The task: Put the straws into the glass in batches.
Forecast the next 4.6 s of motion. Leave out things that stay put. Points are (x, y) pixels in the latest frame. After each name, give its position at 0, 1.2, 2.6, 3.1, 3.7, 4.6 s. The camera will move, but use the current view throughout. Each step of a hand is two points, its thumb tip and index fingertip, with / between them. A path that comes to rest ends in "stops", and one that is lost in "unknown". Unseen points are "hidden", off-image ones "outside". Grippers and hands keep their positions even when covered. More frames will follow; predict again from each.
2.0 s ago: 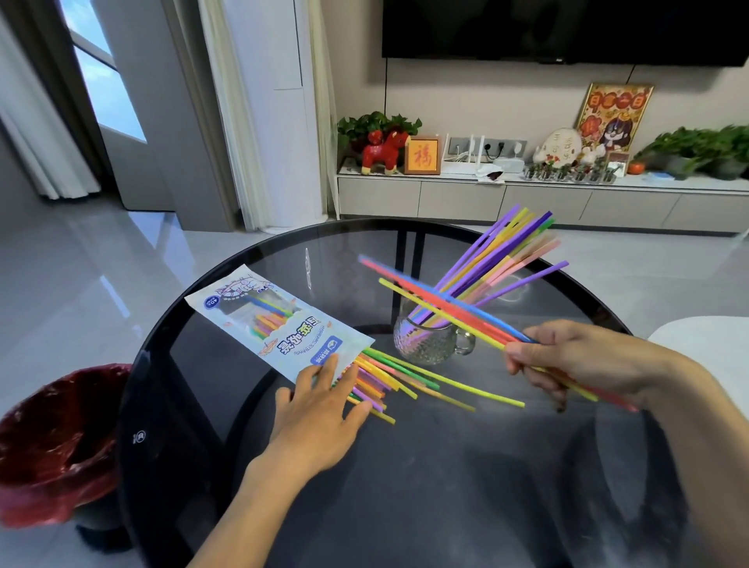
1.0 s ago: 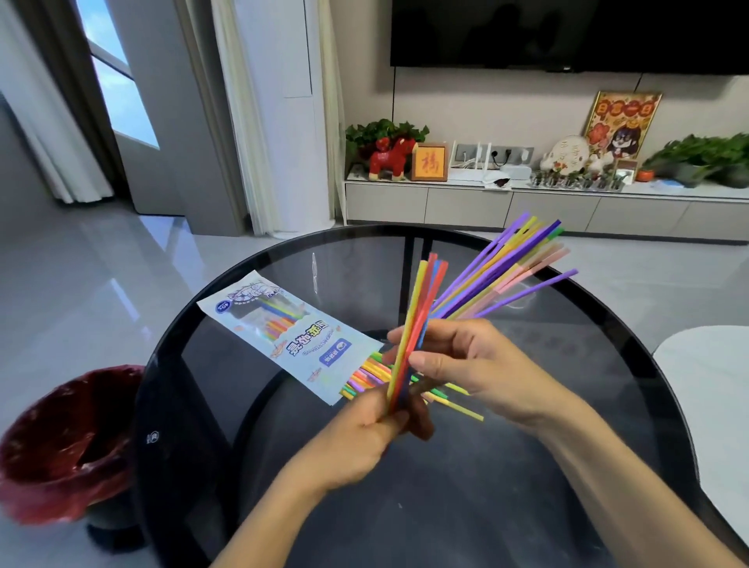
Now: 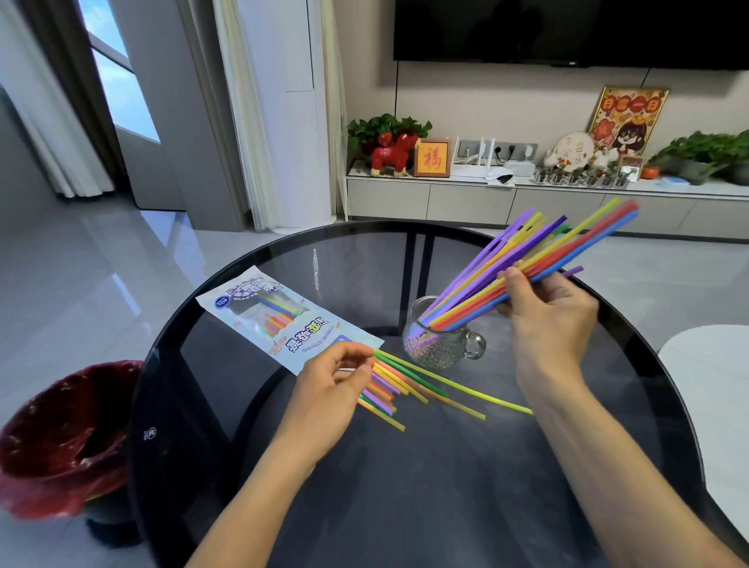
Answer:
bunch of red, yellow and blue straws: (532, 269) (498, 291) (498, 291) (498, 291) (498, 291) hidden
bunch of green, yellow and pink straws: hidden (405, 381) (476, 343) (410, 308) (405, 363) (490, 285)
left hand: (369, 363)/(379, 356) (376, 402)/(372, 368) (370, 379)/(372, 349) (389, 341)/(404, 352) (405, 438)/(422, 428) (365, 386)/(385, 363)
right hand: (507, 269)/(502, 277) (445, 392)/(444, 396) (472, 353)/(478, 378) (457, 305)/(432, 339) (394, 359)/(384, 357) (470, 277)/(464, 303)

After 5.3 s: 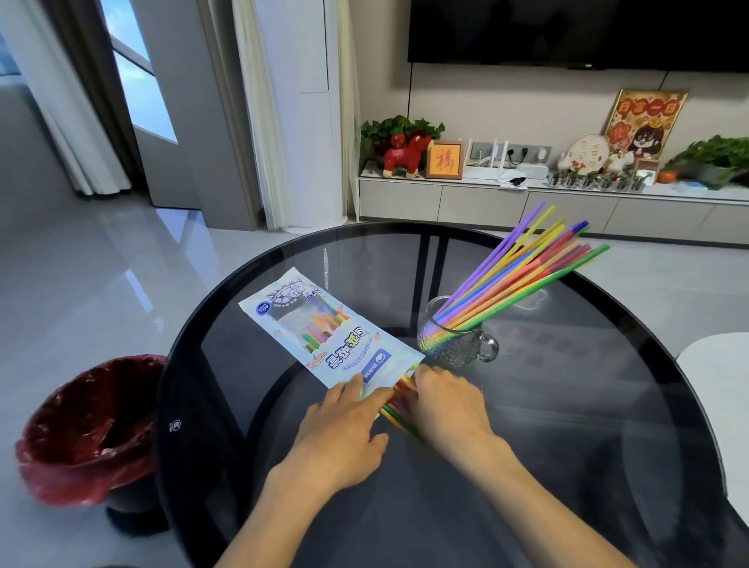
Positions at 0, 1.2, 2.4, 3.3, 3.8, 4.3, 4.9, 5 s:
bunch of red, orange and yellow straws: (404, 384) (524, 314) (421, 374) (516, 265) (507, 293) (511, 297) hidden hidden
left hand: (388, 428)/(396, 382) (385, 409)/(386, 371) (415, 451)/(428, 447) (389, 364)/(399, 349) (386, 364)/(397, 356) (388, 413)/(390, 374) (398, 429)/(389, 369) (397, 427)/(388, 369)
right hand: (412, 385)/(419, 377) (542, 343)/(552, 371) (414, 362)/(399, 361) (508, 256)/(498, 253) (479, 287)/(484, 337) (416, 370)/(424, 359) (388, 379)/(411, 369) (387, 380)/(407, 367)

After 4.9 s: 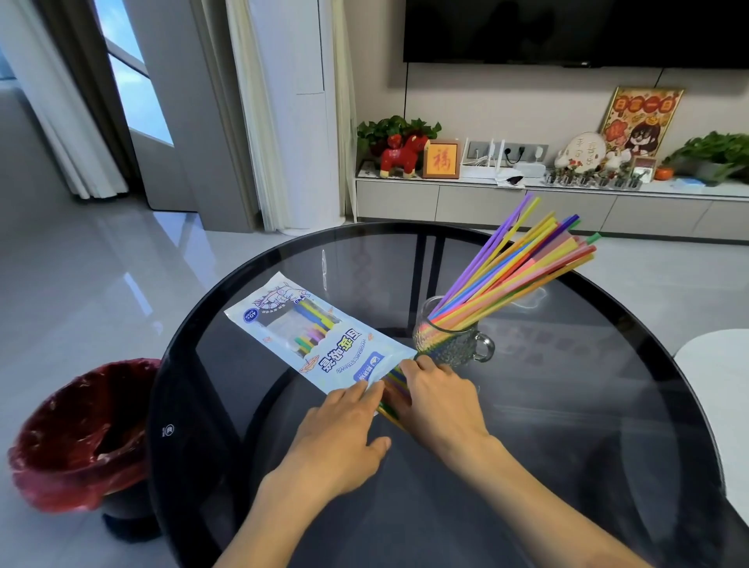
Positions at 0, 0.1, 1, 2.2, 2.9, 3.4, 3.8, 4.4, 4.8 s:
bunch of yellow, blue, purple and pink straws: hidden hidden (403, 377) (493, 331) (359, 292) (387, 354) (404, 347) (392, 372) (445, 315)
left hand: (393, 431)/(383, 370) (392, 429)/(383, 371) (389, 419)/(380, 362) (387, 398)/(364, 346) (377, 344)/(401, 340) (397, 454)/(416, 453) (403, 435)/(424, 429) (414, 454)/(421, 444) (405, 416)/(422, 398)
right hand: (383, 380)/(406, 370) (382, 381)/(403, 368) (422, 395)/(426, 391) (489, 363)/(502, 392) (448, 303)/(424, 304) (389, 376)/(371, 358) (384, 362)/(374, 355) (389, 391)/(372, 370) (427, 326)/(419, 314)

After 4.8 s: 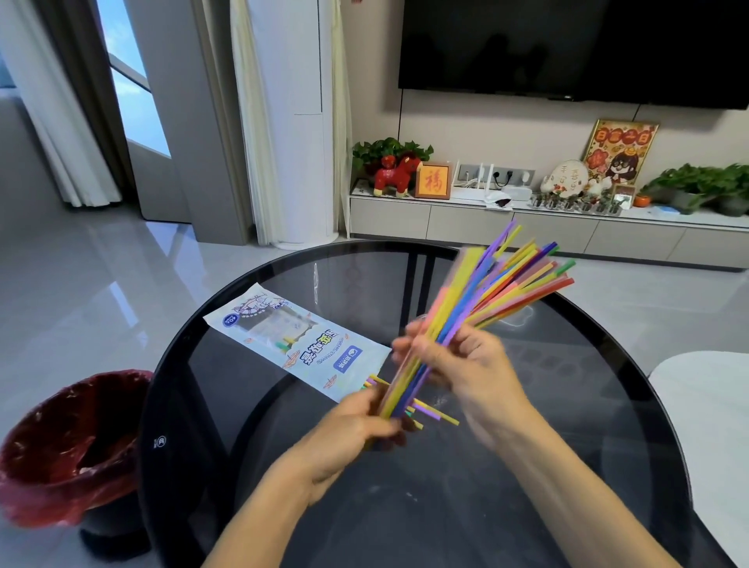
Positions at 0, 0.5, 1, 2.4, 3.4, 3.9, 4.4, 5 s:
bunch of yellow, blue, purple and pink straws: (433, 334) (503, 290) (487, 299) (500, 308) (500, 308) (500, 308) hidden hidden
bunch of yellow, purple and teal straws: (415, 408) (415, 408) (415, 408) (410, 420) (460, 425) (400, 356) (454, 381) (584, 302)
left hand: (395, 429)/(411, 412) (357, 393)/(370, 367) (369, 399)/(384, 375) (355, 425)/(352, 378) (399, 404)/(419, 371) (410, 417)/(422, 428) (450, 431)/(464, 453) (463, 371)/(437, 314)
right hand: (416, 343)/(410, 331) (490, 281)/(490, 275) (463, 294)/(460, 298) (409, 431)/(417, 422) (403, 389)/(430, 440) (412, 395)/(389, 344) (419, 374)/(408, 367) (547, 286)/(543, 281)

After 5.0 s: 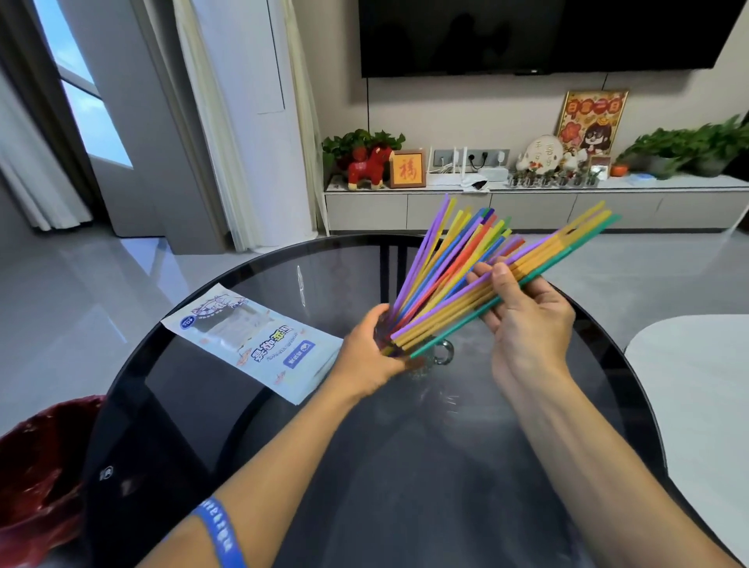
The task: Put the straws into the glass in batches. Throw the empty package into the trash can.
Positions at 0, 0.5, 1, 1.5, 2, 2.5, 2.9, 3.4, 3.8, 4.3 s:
bunch of yellow, purple and teal straws: (503, 285) (408, 306) (405, 316) hidden hidden hidden hidden hidden hidden hidden
clear glass mug: (404, 340) (366, 378) (362, 382) (370, 386) (365, 375) (396, 368) stops
light blue plastic straw package: (254, 341) (254, 341) (254, 341) (254, 341) (254, 341) (254, 341) (261, 377) (240, 404) (138, 440) outside
left hand: (425, 365)/(397, 307) (396, 405)/(349, 343) (396, 404)/(358, 342) (405, 408)/(371, 350) (388, 389)/(337, 326) (313, 396)/(294, 360) (273, 442)/(286, 417) (202, 478)/(207, 434) (137, 432)/(141, 431) outside
right hand: (495, 268)/(490, 263) (393, 310)/(383, 305) (375, 328)/(406, 306) (356, 341)/(387, 309) (404, 380)/(401, 364) (433, 362)/(436, 366) (412, 454)/(427, 458) (286, 417)/(266, 421) (230, 432)/(233, 392) (261, 498)/(257, 472)

